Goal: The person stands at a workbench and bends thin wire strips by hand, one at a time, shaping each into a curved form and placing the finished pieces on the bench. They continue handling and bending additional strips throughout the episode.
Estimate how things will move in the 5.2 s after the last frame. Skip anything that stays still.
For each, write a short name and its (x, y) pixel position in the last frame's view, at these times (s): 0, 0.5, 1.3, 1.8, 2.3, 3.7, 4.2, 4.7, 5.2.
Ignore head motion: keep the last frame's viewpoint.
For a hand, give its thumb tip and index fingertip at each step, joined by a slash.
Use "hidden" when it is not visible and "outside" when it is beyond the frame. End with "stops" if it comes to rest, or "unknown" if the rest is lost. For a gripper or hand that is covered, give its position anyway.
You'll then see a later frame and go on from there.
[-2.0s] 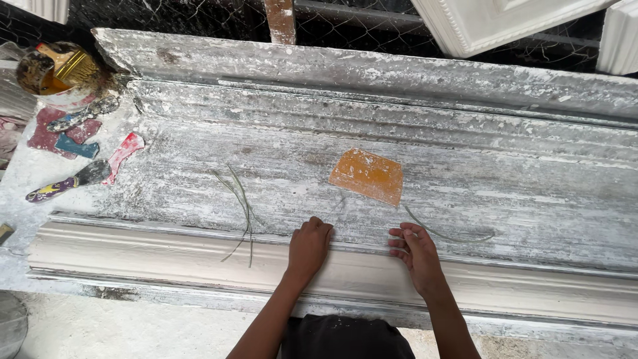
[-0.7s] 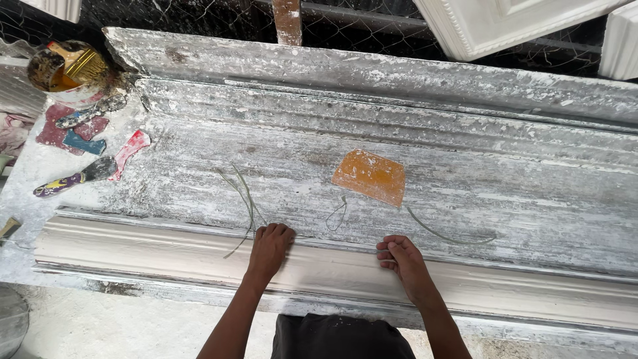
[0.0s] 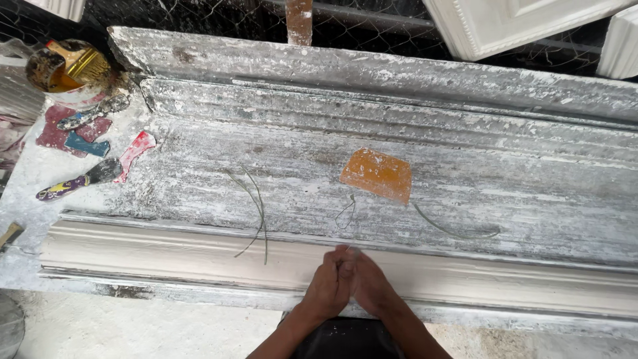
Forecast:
thin green wire strip: (300, 230) (315, 235) (320, 235) (336, 261) (313, 228) (315, 242) (317, 242) (309, 256) (320, 221)
left hand: (350, 264)/(349, 258) (317, 249)/(319, 247) (319, 247)/(320, 248) (327, 256)/(326, 258) (311, 235)/(312, 237) (320, 248)/(319, 248) (304, 259)/(321, 241) (298, 260)/(309, 252) (304, 233)/(309, 236)
right hand: (353, 248)/(337, 247) (374, 232)/(354, 254) (372, 226)/(357, 250) (370, 223)/(354, 232) (366, 222)/(355, 221) (329, 229)/(320, 230) (323, 247)/(323, 239) (317, 261)/(316, 243) (325, 248)/(319, 235)

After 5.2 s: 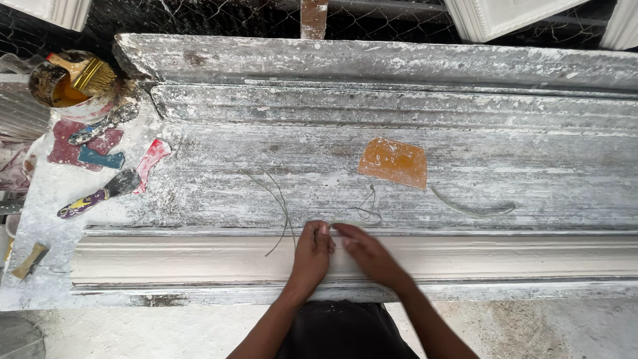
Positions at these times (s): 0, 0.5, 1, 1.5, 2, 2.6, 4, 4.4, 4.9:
thin green wire strip: (344, 213) (355, 213) (339, 235) (349, 258) (346, 247) (350, 244) (344, 241) (336, 235) (339, 235)
left hand: (327, 226)/(331, 229) (343, 243)/(340, 241) (352, 273)/(356, 262) (347, 269)/(363, 262) (342, 235)/(346, 240) (346, 235)/(349, 235) (341, 239)/(347, 241) (331, 237)/(338, 237) (336, 236)/(338, 238)
right hand: (348, 239)/(340, 227) (348, 226)/(337, 225) (350, 257)/(347, 262) (358, 264)/(358, 272) (351, 238)/(351, 237) (351, 243)/(357, 238) (350, 239)/(347, 234) (340, 247)/(337, 233) (344, 236)/(343, 234)

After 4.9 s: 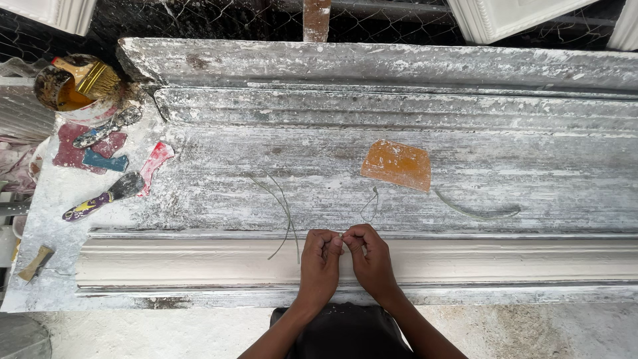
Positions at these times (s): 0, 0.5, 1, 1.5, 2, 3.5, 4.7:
thin green wire strip: (342, 237) (347, 235) (347, 237) (351, 237) (351, 239) (351, 243) (365, 240)
left hand: (339, 239)/(341, 240) (345, 239)/(344, 238) (347, 236)/(343, 240) (352, 234)/(350, 235) (357, 239)/(350, 227) (333, 239)/(345, 241) (357, 260)/(358, 260)
right hand: (347, 238)/(346, 236) (352, 238)/(350, 236) (353, 238)/(351, 235) (359, 236)/(358, 234) (371, 228)/(370, 227) (384, 226)/(373, 232) (385, 223)/(382, 227)

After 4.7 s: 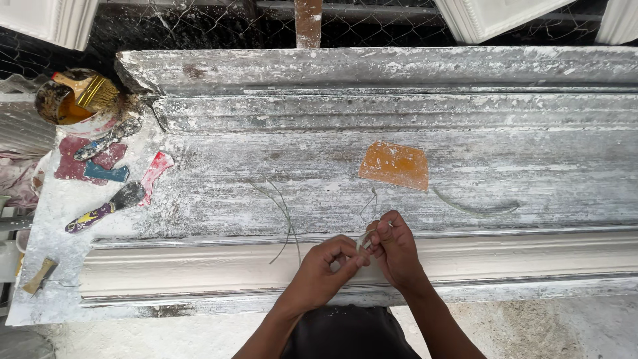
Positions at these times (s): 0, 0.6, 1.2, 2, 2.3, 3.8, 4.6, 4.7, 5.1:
thin green wire strip: (365, 241) (363, 246) (344, 238) (332, 236) (365, 238) (363, 247) (353, 202) stops
left hand: (358, 262)/(359, 262) (346, 254)/(359, 262) (324, 228)/(336, 226) (330, 221)/(327, 220) (346, 243)/(362, 255) (348, 255)/(349, 263) (348, 218)/(344, 214) (334, 219)/(330, 213) (300, 230)/(289, 233)
right hand: (384, 223)/(382, 227) (381, 226)/(377, 234) (369, 245)/(371, 248) (356, 248)/(358, 251) (380, 224)/(379, 229) (378, 225)/(378, 228) (392, 229)/(384, 225) (389, 231)/(381, 228) (370, 229)/(362, 227)

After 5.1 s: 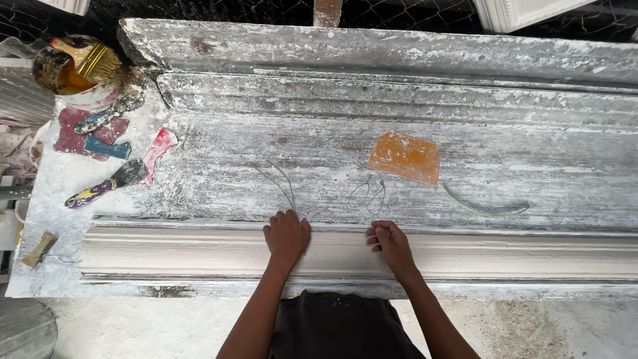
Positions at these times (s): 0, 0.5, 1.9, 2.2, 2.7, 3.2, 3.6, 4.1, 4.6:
thin green wire strip: (290, 202) (298, 215) (359, 247) (359, 242) (356, 254) (362, 248) (376, 235) (402, 227) (395, 221)
left hand: (303, 218)/(292, 219) (307, 219)/(307, 220) (356, 242)/(362, 254) (356, 238)/(363, 249) (359, 238)/(361, 251) (349, 256)/(362, 242) (348, 238)/(350, 234) (381, 245)/(378, 243) (389, 257)/(396, 238)
right hand: (374, 221)/(367, 218) (370, 226)/(361, 222) (383, 215)/(372, 220) (371, 223)/(355, 226) (362, 227)/(349, 232) (361, 248)/(355, 247) (411, 224)/(398, 214) (386, 237)/(372, 236) (386, 237)/(378, 240)

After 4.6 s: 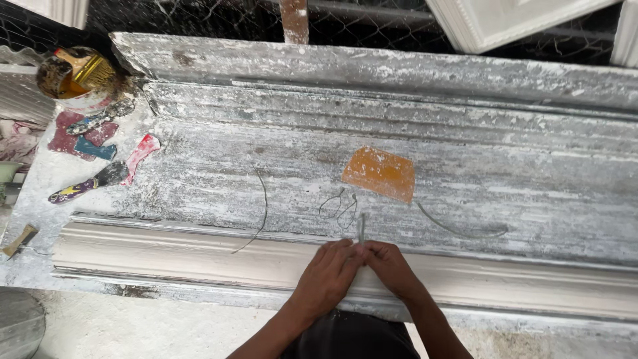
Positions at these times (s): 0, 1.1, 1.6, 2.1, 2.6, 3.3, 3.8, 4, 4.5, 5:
thin green wire strip: (361, 234) (358, 258) (366, 253) (369, 244) (359, 243) (364, 242) (363, 248) (365, 248) (360, 247) (368, 254)
left hand: (353, 271)/(360, 252) (355, 243)/(359, 247) (363, 244)/(363, 249) (368, 246)/(369, 243) (356, 246)/(360, 245) (362, 242)/(362, 245) (371, 249)/(370, 244) (371, 249)/(372, 243) (356, 248)/(360, 244) (356, 260)/(361, 280)
right hand: (360, 252)/(353, 255) (365, 246)/(366, 245) (370, 252)/(378, 247) (372, 246)/(374, 241) (363, 242)/(359, 238) (367, 246)/(367, 240) (376, 244)/(375, 241) (379, 247)/(377, 243) (371, 245)/(377, 226) (382, 251)/(384, 265)

